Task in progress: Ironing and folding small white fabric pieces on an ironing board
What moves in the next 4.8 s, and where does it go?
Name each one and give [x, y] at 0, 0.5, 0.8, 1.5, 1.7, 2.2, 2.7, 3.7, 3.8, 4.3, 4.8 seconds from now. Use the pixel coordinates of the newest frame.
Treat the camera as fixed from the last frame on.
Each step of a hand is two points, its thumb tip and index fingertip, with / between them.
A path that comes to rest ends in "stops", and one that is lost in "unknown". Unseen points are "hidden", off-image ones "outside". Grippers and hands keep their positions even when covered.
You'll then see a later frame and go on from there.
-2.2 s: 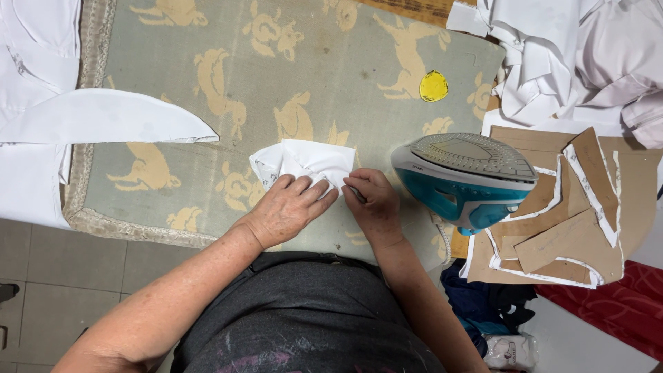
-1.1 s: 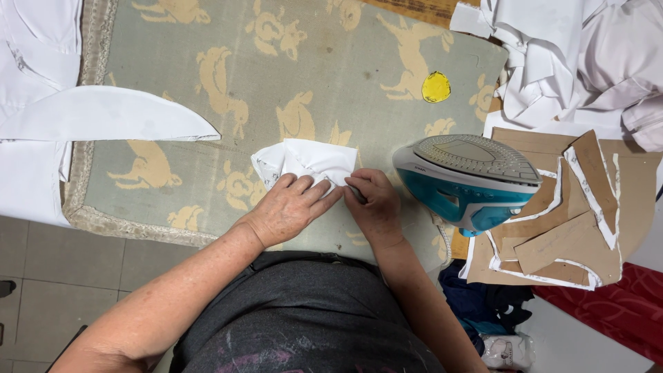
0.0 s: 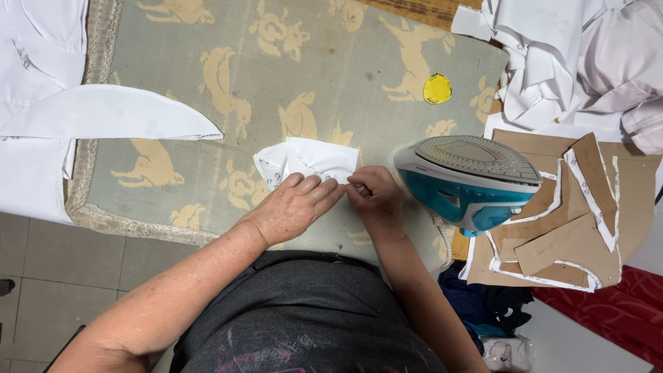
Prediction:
left hand: [323, 202]/[341, 191] [323, 201]/[339, 192] [322, 201]/[336, 192] [321, 194]/[325, 171] [316, 171]/[317, 161] [333, 180]/[328, 176] [323, 170]/[323, 169] [316, 172]/[331, 177] [315, 173]/[329, 177] [316, 179]/[324, 179] [317, 184]/[328, 183]
right hand: [347, 186]/[350, 180] [348, 185]/[351, 180] [350, 185]/[347, 186] [345, 189]/[339, 184] [344, 192]/[338, 184] [346, 194]/[338, 184] [344, 194]/[339, 184] [346, 199]/[340, 186] [346, 200]/[340, 186] [345, 199]/[340, 184] [344, 195]/[339, 183]

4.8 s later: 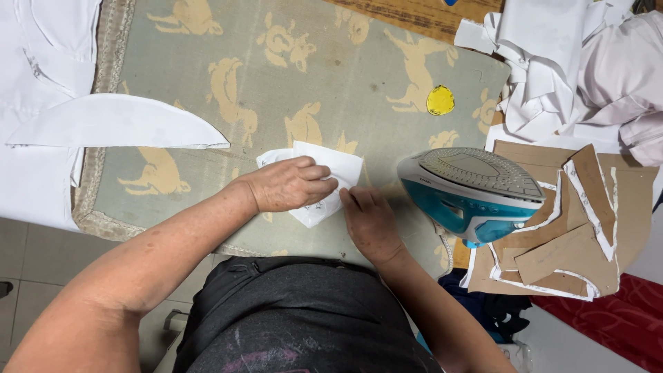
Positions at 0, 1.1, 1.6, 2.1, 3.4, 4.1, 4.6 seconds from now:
teal and white steam iron: [470, 194] [470, 194] [468, 196] [383, 236] [400, 218] [404, 219] [405, 222]
left hand: [321, 192]/[331, 192] [323, 204]/[334, 191] [324, 213]/[334, 192] [322, 214]/[333, 192] [308, 164]/[309, 149] [311, 160]/[306, 161] [324, 189]/[317, 153]
right hand: [347, 203]/[342, 192] [350, 212]/[343, 198] [434, 228]/[465, 221] [380, 252]/[394, 217] [374, 236]/[388, 199] [383, 242]/[389, 200] [383, 239]/[392, 199]

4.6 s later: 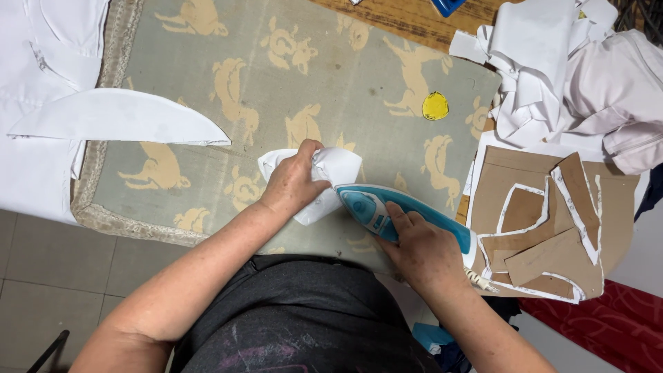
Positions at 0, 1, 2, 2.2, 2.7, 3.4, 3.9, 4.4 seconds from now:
teal and white steam iron: [404, 221] [402, 217] [398, 211] [397, 210] [394, 208] [396, 211] stops
left hand: [326, 188]/[320, 153] [328, 180]/[312, 163] [314, 170]/[305, 162] [314, 171]/[309, 170] [308, 163]/[302, 168] [312, 179]/[309, 173] [314, 181]/[316, 174] [317, 173]/[317, 176]
right hand: [382, 237]/[391, 199] [383, 237]/[387, 198] [377, 233]/[376, 197] [376, 234]/[375, 197] [374, 230]/[370, 199] [378, 235]/[377, 199] stops

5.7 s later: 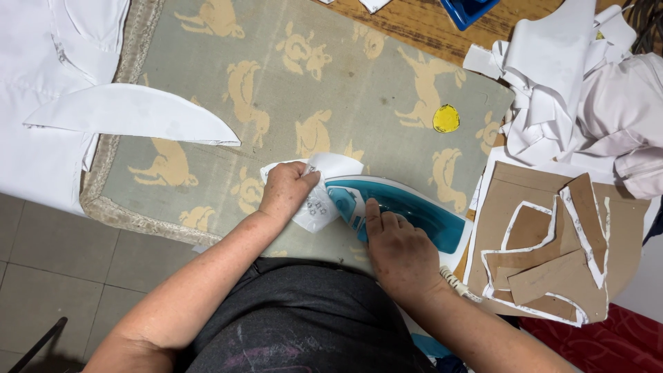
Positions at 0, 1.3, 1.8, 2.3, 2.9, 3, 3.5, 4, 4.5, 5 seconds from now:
small white fabric piece with floral print: [317, 189] [318, 188] [315, 188] [263, 241] [299, 195] [290, 190] [287, 186] [289, 189] [288, 196] [286, 196]
teal and white steam iron: [396, 213] [399, 205] [458, 166] [465, 199] stops
left hand: [315, 176]/[315, 183] [311, 176]/[312, 182] [317, 166]/[321, 164] [279, 222]/[272, 219] [313, 155]/[322, 150] [325, 181]/[332, 180] [312, 222]/[310, 220] [312, 231]/[314, 217] [323, 240]/[324, 221] [316, 221]/[323, 205]
right hand: [373, 237]/[372, 202] [379, 223]/[395, 186] [450, 196]/[497, 187] [352, 242]/[383, 210] [349, 221]/[356, 216] [351, 224]/[367, 213] [347, 199]/[353, 204] [345, 204]/[354, 193] [340, 202]/[353, 194] [339, 226]/[341, 214]

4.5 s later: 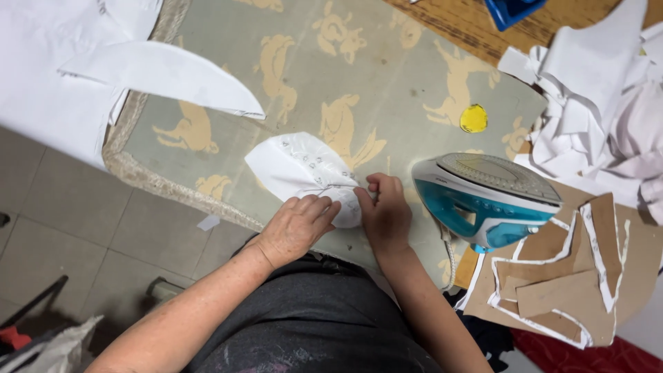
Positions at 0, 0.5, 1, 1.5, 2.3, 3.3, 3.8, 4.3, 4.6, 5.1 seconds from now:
left hand: [335, 225]/[339, 205] [330, 205]/[340, 189] [331, 190]/[332, 189] [331, 200]/[339, 200] [330, 206]/[339, 200] [330, 211]/[339, 206] [331, 217]/[343, 208] [329, 218]/[344, 208] [328, 220]/[344, 208] [335, 219]/[346, 208]
right hand: [357, 189]/[371, 182] [352, 213]/[355, 202] [350, 211]/[355, 204] [349, 213]/[351, 200] [353, 215]/[351, 210] [368, 206]/[372, 208] [364, 221]/[377, 215] [364, 224]/[352, 216] [370, 220]/[358, 216] [368, 221]/[366, 217]

